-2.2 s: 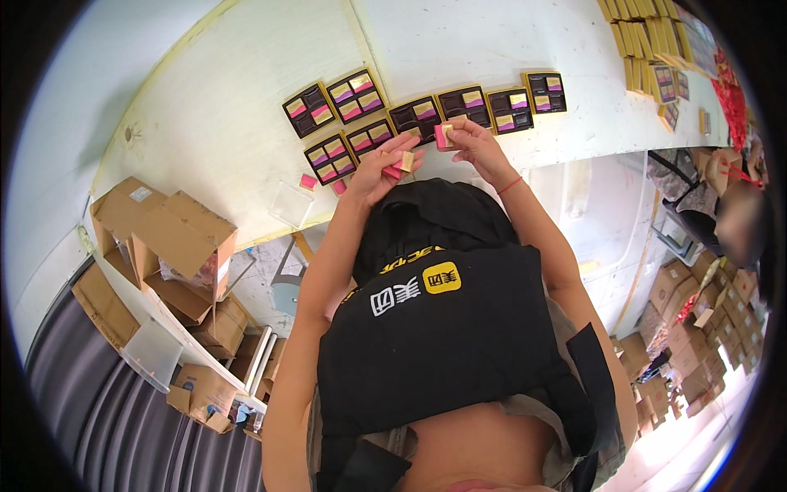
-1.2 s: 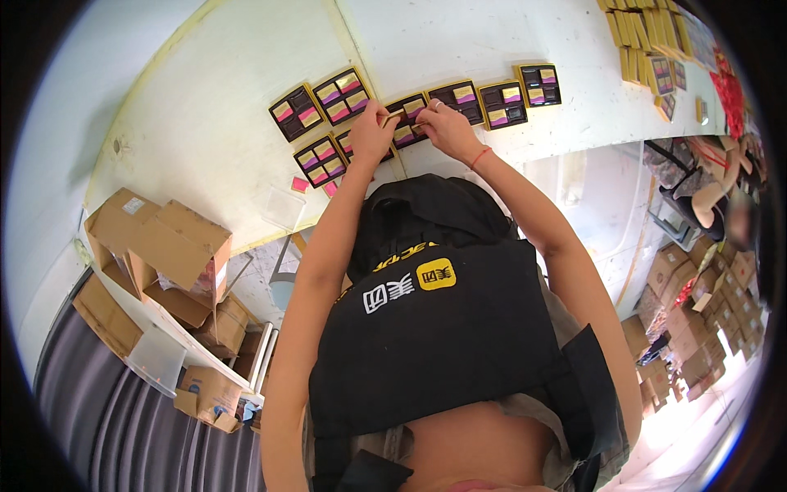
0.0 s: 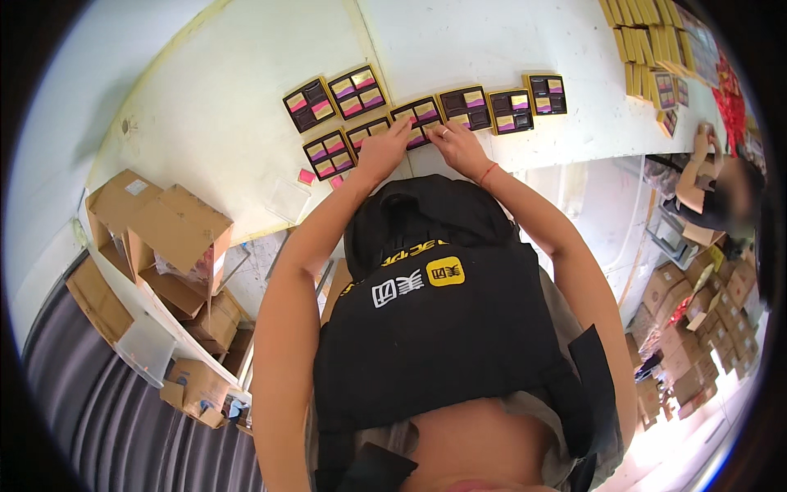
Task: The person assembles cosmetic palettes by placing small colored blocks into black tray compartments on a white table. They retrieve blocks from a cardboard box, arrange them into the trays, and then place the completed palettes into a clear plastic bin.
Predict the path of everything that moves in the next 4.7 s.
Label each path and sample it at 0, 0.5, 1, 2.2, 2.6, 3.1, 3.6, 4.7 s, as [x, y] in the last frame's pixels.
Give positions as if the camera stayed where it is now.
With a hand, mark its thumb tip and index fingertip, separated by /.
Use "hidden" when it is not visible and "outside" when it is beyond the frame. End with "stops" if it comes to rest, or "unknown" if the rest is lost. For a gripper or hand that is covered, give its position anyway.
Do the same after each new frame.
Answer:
pink and gold block: hidden [422, 137] [426, 115] hidden hidden [455, 103] stops
pink and gold block: hidden [442, 128] [489, 139] [477, 120] stops
pink and gold block: hidden hidden hidden hidden [358, 179] [362, 177] [367, 174] [495, 105]
pink and gold block: hidden hidden hidden hidden [372, 176] hidden hidden [524, 124]
left hand: [403, 139]/[407, 124] [421, 111]/[438, 107] [431, 117]/[428, 113] [452, 139]/[457, 100] [453, 137]/[450, 106] [370, 189]/[359, 171] [361, 175]/[361, 166] [491, 111]/[485, 105]
right hand: [439, 146]/[431, 134] [447, 130]/[447, 116] [493, 141]/[490, 135] [479, 123]/[479, 118] [482, 136]/[472, 124] [383, 185]/[370, 177] [417, 173]/[411, 163] [525, 125]/[523, 121]

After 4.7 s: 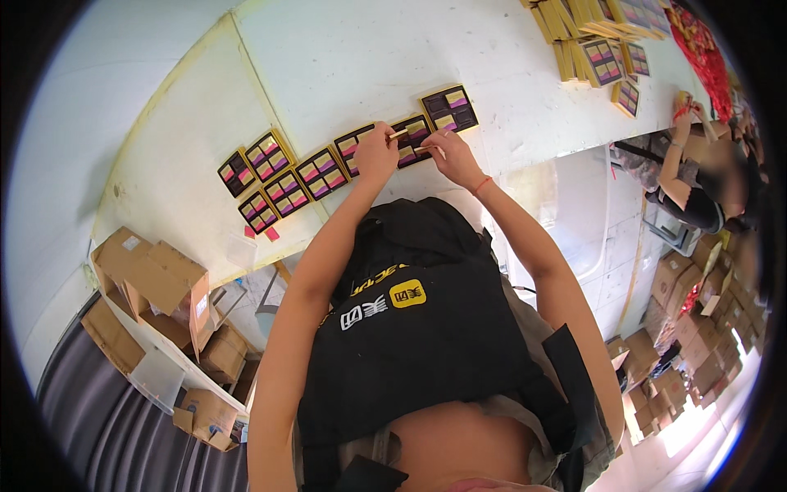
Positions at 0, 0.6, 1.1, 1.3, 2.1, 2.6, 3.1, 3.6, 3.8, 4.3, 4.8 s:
pink and gold block: [250, 231] [250, 231] [250, 231] [250, 231] [297, 199] [352, 166] [422, 126] [423, 104] [434, 104] [441, 105] hidden
pink and gold block: [272, 234] [272, 234] [272, 234] [272, 234] [345, 198] [429, 164] [478, 122] [480, 104] [468, 109] [465, 117] hidden
left hand: [396, 142]/[389, 136] [408, 171]/[402, 133] [314, 184]/[298, 169] [258, 237]/[245, 226] [263, 240]/[259, 236] [347, 167]/[349, 157] [413, 129]/[408, 124] [423, 106]/[418, 103] [426, 105]/[422, 100] [439, 122]/[436, 101] [447, 147]/[444, 110]
right hand: [431, 148]/[428, 144] [435, 162]/[423, 149] [427, 178]/[416, 169] [361, 214]/[352, 212] [319, 229]/[312, 223] [441, 161]/[428, 148] [473, 125]/[472, 117] [474, 111]/[470, 105] [469, 115]/[466, 112] [471, 127]/[466, 117] [474, 137]/[467, 125]

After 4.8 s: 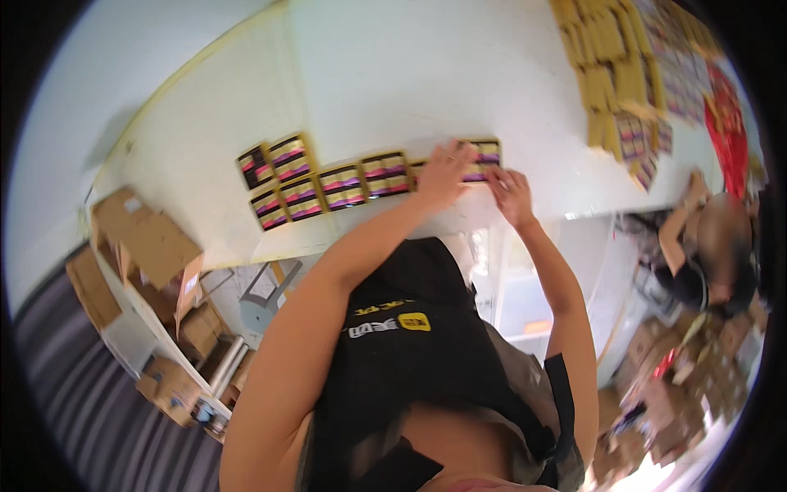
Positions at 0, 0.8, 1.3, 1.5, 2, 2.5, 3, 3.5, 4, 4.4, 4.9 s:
purple and gold block: hidden hidden hidden hidden hidden [112, 262] [169, 240] [220, 205] [262, 176] stops
purple and gold block: hidden hidden hidden hidden hidden hidden [169, 245] [210, 224] [262, 158] [262, 149] [264, 159]
left hand: [465, 189]/[471, 154] [129, 290]/[132, 287] [144, 215]/[141, 212] [142, 215]/[142, 212] [133, 230]/[129, 230] [109, 256]/[106, 252] [171, 231]/[179, 230] [219, 197]/[223, 192] [264, 180]/[259, 177] [262, 180]/[257, 175] [274, 198]/[263, 176]
right hand: [492, 185]/[489, 173] [305, 203]/[298, 186] [277, 240]/[274, 226] [263, 239]/[261, 228] [266, 241]/[265, 231] [282, 224]/[283, 216] [183, 246]/[177, 236] [237, 223]/[217, 219] [272, 160]/[273, 148] [273, 146]/[271, 145] [279, 166]/[274, 158]

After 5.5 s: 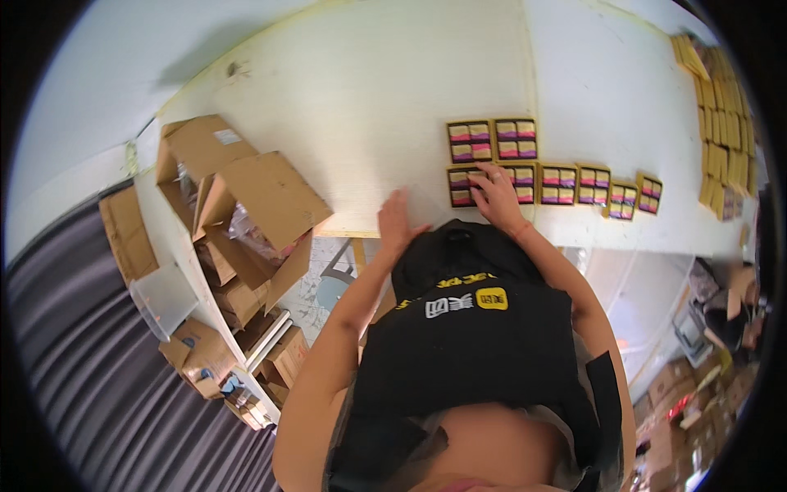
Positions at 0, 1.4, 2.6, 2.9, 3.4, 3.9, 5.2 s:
black and gold palette tray: [622, 200] [622, 200] [622, 200] [622, 200] [614, 206] [613, 216] [591, 192]
clear plastic lid: hidden hidden hidden [620, 275] [623, 224] [613, 212] [590, 191]
left hand: [425, 226]/[403, 189] [566, 237]/[569, 234] unknown
right hand: [476, 189]/[472, 177] [644, 223]/[643, 181] [594, 267]/[603, 281] [613, 272]/[622, 282] [628, 240]/[635, 223] [623, 214]/[621, 197] [582, 207]/[598, 181]

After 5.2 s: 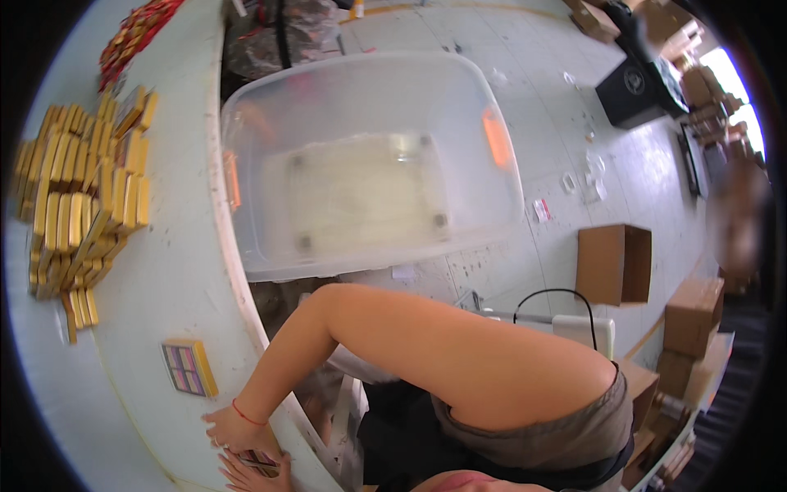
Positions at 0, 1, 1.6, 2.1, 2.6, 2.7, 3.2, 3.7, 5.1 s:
black and gold palette tray: [256, 461] [251, 443] stops
clear plastic lid: [256, 461] [251, 444] stops
clear plastic lid: hidden hidden [216, 386] [254, 481] stops
left hand: [285, 452]/[227, 449] [290, 467]/[268, 473] [299, 474]/outside [293, 474]/outside [292, 478]/[241, 487] [292, 478]/[242, 490] [293, 479]/[241, 489] [288, 478]/[254, 481] [314, 491]/outside
right hand: [279, 456]/[241, 454] [308, 202]/[321, 198] [213, 372]/[175, 350] [246, 473]/[227, 469] [246, 462]/[233, 458] [252, 463]/[229, 459] [273, 462]/[236, 475] [228, 463]/[186, 468] [305, 182]/[310, 179]

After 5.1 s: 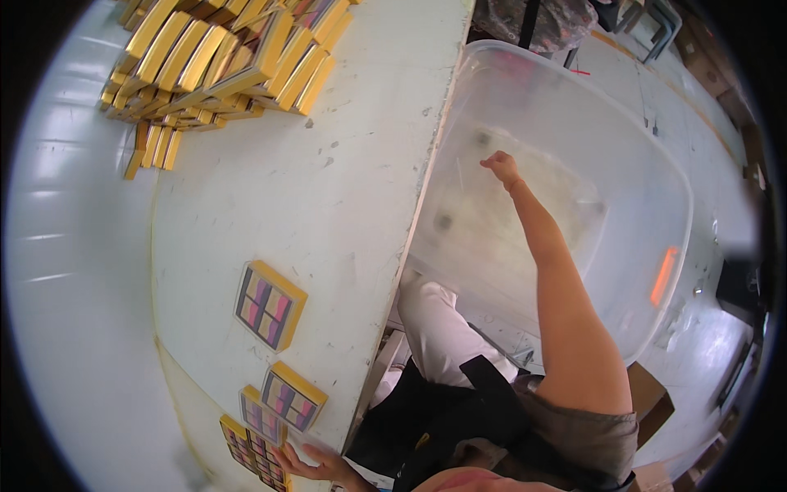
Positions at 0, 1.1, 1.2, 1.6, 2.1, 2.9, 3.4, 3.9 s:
pink and gold block: hidden hidden hidden hidden [305, 457] [290, 478] stops
black and gold palette tray: hidden [267, 428] [268, 421] [269, 415] [304, 435] [294, 453] stops
black and gold palette tray: [266, 460] [266, 460] [266, 460] [266, 460] [266, 460] [266, 460] [266, 460] [286, 470]
clear plastic lid: hidden [432, 454] [416, 469] outside [390, 490] [294, 480] [234, 461] [238, 426]
left hand: [302, 448]/[284, 445] [290, 443]/[236, 427] [290, 437]/[240, 419] [293, 432]/[243, 413] [327, 454]/[275, 431] [309, 464]/[290, 458] [300, 464]/[280, 465] [316, 471]/[300, 475]
right hand: [483, 161]/[489, 162] [428, 449]/[423, 439] [420, 465]/[406, 457] outside outside/[368, 482] outside/[274, 451] [260, 470]/[207, 452] [256, 437]/[221, 420]

